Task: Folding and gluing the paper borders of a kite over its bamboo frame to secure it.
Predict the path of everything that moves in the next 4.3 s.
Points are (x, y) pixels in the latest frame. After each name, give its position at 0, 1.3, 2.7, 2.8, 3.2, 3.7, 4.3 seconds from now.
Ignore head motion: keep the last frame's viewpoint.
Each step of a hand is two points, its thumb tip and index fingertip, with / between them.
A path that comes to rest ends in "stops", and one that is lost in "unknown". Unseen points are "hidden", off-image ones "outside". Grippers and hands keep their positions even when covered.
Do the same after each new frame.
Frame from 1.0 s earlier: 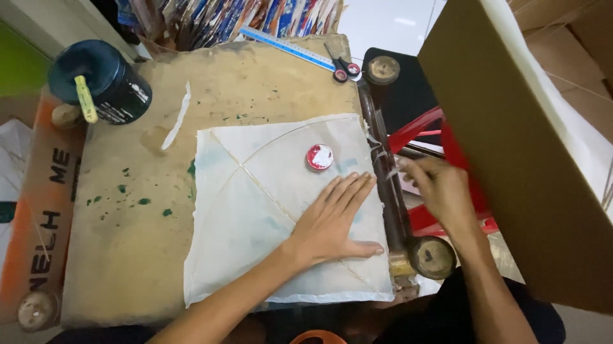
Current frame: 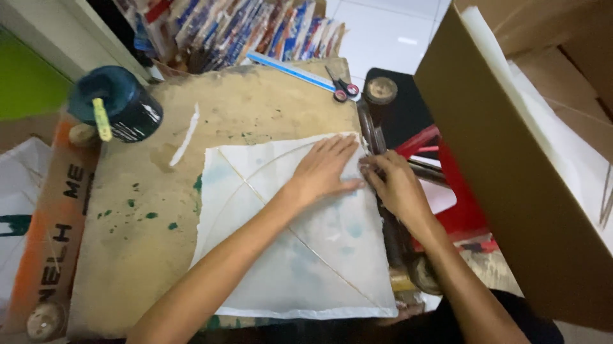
left hand: (362, 184)/(357, 145) (320, 186)/(323, 148) (367, 175)/(354, 134) stops
right hand: (367, 173)/(361, 163) (336, 181)/(330, 178) (382, 149)/(374, 124) (378, 156)/(361, 137) (377, 156)/(358, 140) (376, 155)/(360, 142) (371, 155)/(357, 140)

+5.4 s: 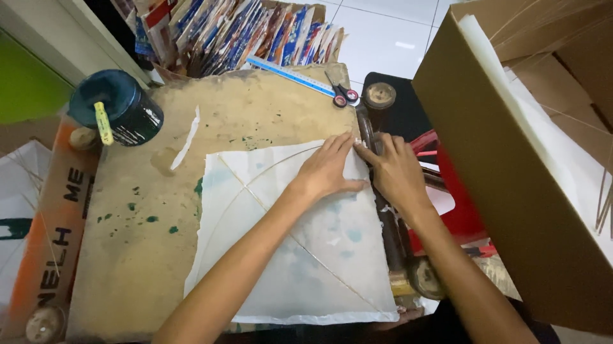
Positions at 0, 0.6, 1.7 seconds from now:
left hand: (366, 187)/(352, 139) (363, 188)/(351, 140) (318, 195)/(320, 156)
right hand: (376, 163)/(357, 151) (386, 172)/(366, 166) (345, 184)/(324, 183)

